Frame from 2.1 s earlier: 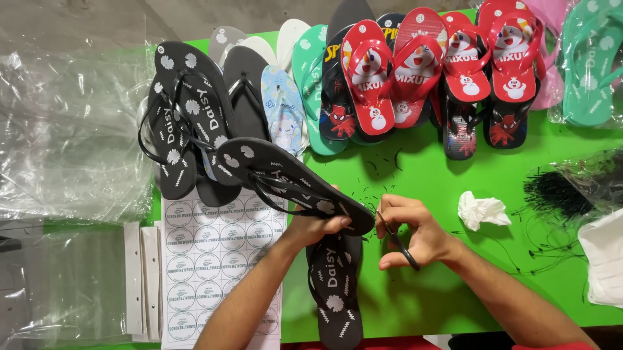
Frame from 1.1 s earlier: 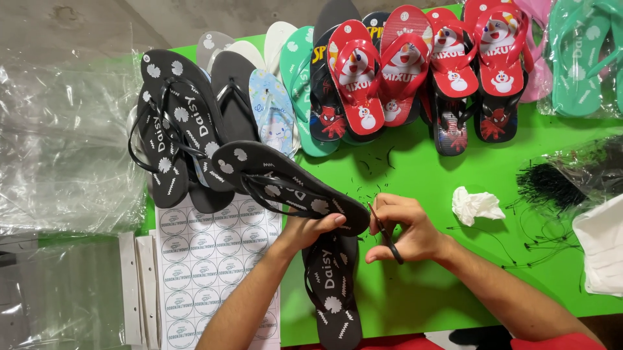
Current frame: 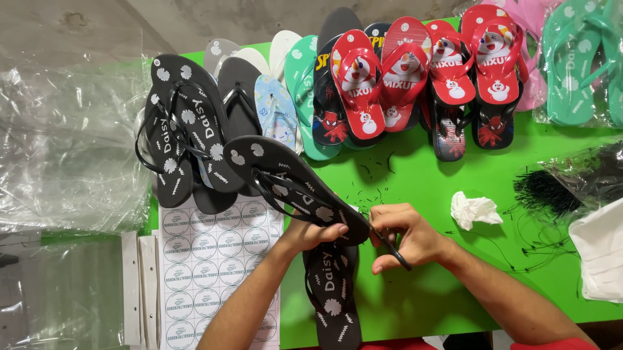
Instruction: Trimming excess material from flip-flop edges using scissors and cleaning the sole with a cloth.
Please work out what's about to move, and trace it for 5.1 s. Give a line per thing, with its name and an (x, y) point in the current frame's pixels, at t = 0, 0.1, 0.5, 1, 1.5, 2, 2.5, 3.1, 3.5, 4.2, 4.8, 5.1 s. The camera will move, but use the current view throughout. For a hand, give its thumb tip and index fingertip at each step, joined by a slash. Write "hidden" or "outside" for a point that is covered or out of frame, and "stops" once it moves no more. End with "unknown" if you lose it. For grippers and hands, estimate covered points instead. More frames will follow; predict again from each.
black Daisy flip-flop: (296, 189) (295, 188) (296, 187) (296, 187) (301, 186) (315, 184) (319, 177) (319, 178) (321, 180) (334, 180) (358, 209) (362, 211)
black-handled scissors: (387, 244) (386, 243) (390, 246) (389, 240) (392, 222) (396, 214) (395, 209) (395, 221) (391, 229) (394, 219) (431, 176) (437, 174)
left hand: (349, 224)/(338, 217) (349, 223)/(338, 215) (352, 223)/(334, 220) (349, 220)/(334, 217) (356, 224)/(338, 216) (361, 222)/(351, 213) (355, 214)/(348, 208) (353, 213)/(346, 202) (347, 223)/(343, 204) (350, 217)/(343, 192) (338, 237)/(354, 213) (338, 236)/(367, 204)
right hand: (372, 272)/(376, 246) (370, 270)/(376, 244) (375, 275)/(375, 246) (372, 267)/(373, 239) (373, 241)/(380, 223) (370, 231)/(381, 210) (370, 225)/(379, 206) (369, 235)/(380, 217) (367, 243)/(375, 230) (372, 244)/(378, 218) (423, 177)/(415, 170) (427, 174)/(423, 168)

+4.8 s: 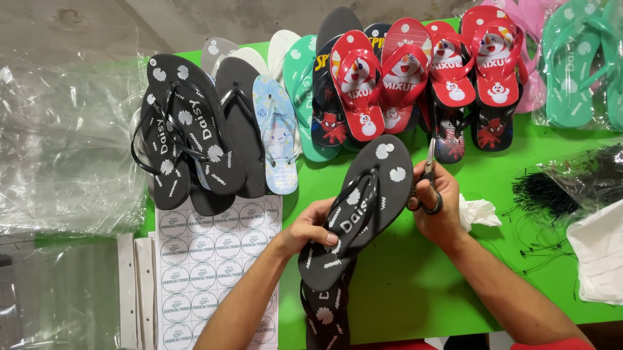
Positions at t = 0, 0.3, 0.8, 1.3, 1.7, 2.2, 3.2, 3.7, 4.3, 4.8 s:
black Daisy flip-flop: (356, 212) (360, 214) (348, 222) (326, 205) (327, 206) (329, 210) (362, 231) (414, 251) (405, 274) (394, 269)
black Daisy flip-flop: (325, 302) (325, 302) (325, 302) (325, 302) (325, 302) (325, 302) (325, 302) (325, 302) (331, 294) (332, 279)
black-handled scissors: (429, 179) (437, 177) (428, 187) (413, 209) (414, 211) (417, 221) hidden hidden (439, 252) (439, 252)
left hand: (336, 240)/(352, 216) (336, 240)/(365, 207) (329, 224)/(365, 190) (299, 206)/(327, 201) (300, 205)/(328, 201) (302, 207)/(321, 211) (345, 246)/(371, 209) (360, 242)/(377, 231) (326, 285)/(316, 265) (322, 268)/(320, 256)
right hand: (422, 181)/(414, 172) (426, 177)/(421, 170) (396, 188)/(412, 179) (387, 212)/(410, 189) (407, 228)/(422, 212) (406, 232)/(414, 211) (421, 229)/(400, 203) (433, 193)/(418, 186) (409, 229)/(400, 221) (401, 226)/(396, 209)

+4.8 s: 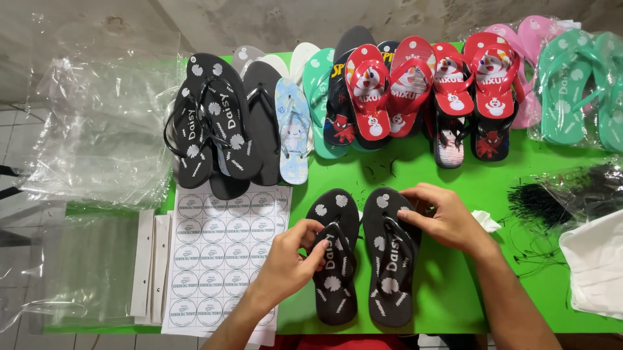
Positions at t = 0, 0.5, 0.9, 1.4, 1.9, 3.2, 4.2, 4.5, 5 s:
crumpled white wipe: (485, 221) (485, 221) (485, 221) (471, 224) (474, 230) (342, 221) (362, 210) stops
left hand: (326, 244)/(324, 234) (331, 246)/(327, 223) (326, 247)/(324, 233) (347, 270)/(345, 270) (372, 281)/(369, 281) (309, 242)/(317, 208) (343, 209)/(334, 211) (325, 209)/(328, 193) (333, 230)/(333, 204)
right hand: (399, 215)/(397, 201) (398, 211)/(398, 195) (419, 192)/(417, 183) (491, 224)/(494, 214) (477, 239)/(481, 239) (377, 217)/(390, 208) (348, 244)/(358, 183) (372, 213)/(388, 187) (381, 200)/(390, 188)

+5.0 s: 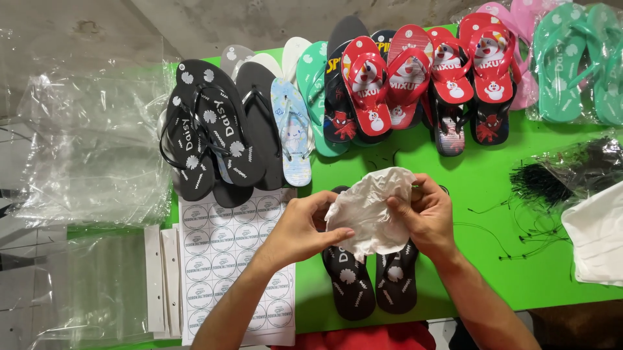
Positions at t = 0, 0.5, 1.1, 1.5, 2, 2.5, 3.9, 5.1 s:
left hand: (349, 235)/(345, 208) (319, 200)/(310, 194) (336, 217)/(317, 185) (335, 230)/(336, 223) (333, 226)/(341, 217) (327, 225)/(330, 204) (320, 207)/(320, 205) (329, 205)/(322, 179)
right hand: (391, 198)/(399, 185) (402, 186)/(407, 173) (407, 187)/(415, 180) (412, 187)/(422, 182) (405, 195)/(418, 179) (409, 199)/(415, 201) (403, 203)/(401, 196) (412, 187)/(413, 176)

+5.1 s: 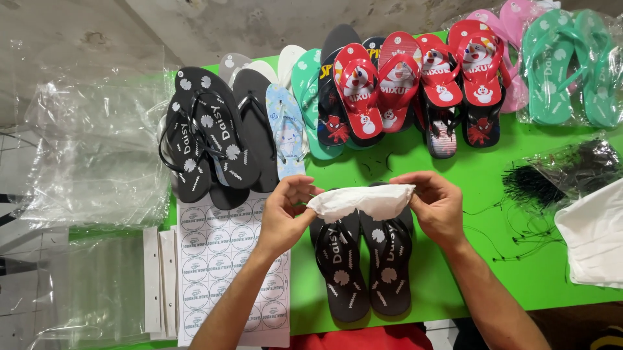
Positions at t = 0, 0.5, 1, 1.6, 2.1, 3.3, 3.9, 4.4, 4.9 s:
crumpled white wipe: (361, 202) (358, 200) (360, 196) (358, 198) (360, 195) (356, 199) (362, 199) (369, 195) (373, 193)
left hand: (319, 206)/(312, 180) (309, 192)/(295, 194) (314, 198)/(314, 197) (316, 196)/(313, 192) (333, 203)/(331, 192) (326, 211)/(325, 204) (326, 211)/(306, 205) (331, 208)/(315, 195) (328, 196)/(318, 187)
right hand: (400, 188)/(401, 177) (406, 185)/(422, 188) (408, 182)/(402, 184) (397, 196)/(402, 202) (402, 198)/(407, 204) (386, 205)/(385, 201) (398, 201)/(407, 197) (413, 196)/(412, 199) (410, 203)/(415, 194)

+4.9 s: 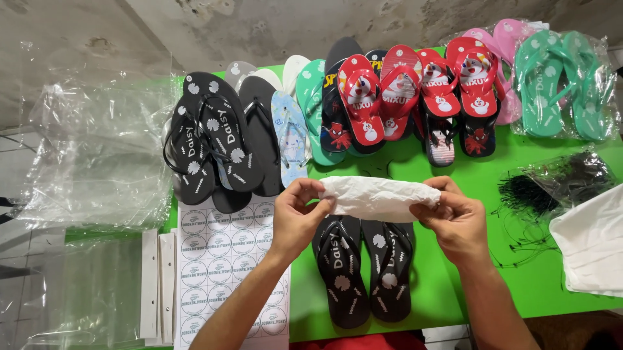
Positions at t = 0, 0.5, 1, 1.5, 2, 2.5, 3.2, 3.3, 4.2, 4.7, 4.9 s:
crumpled white wipe: (378, 197) (380, 196) (373, 206) (371, 209) (387, 250) (373, 230) (371, 222) (372, 222) (378, 249) (371, 259) (370, 258)
left hand: (333, 200)/(323, 191) (333, 200)/(326, 184) (323, 207)/(318, 183) (332, 229)/(316, 202) (371, 269)/(366, 231) (356, 249)/(358, 233) (354, 248)/(356, 229) (355, 248)/(359, 231) (370, 254)/(360, 237) (355, 251)/(350, 248) (343, 252)/(347, 256)
right hand: (413, 207)/(418, 199) (416, 197)/(413, 184) (401, 209)/(411, 193) (408, 210)/(413, 191) (391, 226)/(397, 194) (385, 237)/(400, 206) (371, 262)/(388, 217) (373, 254)/(389, 218) (384, 242)/(392, 234) (380, 255)/(380, 255) (393, 258)/(379, 256)

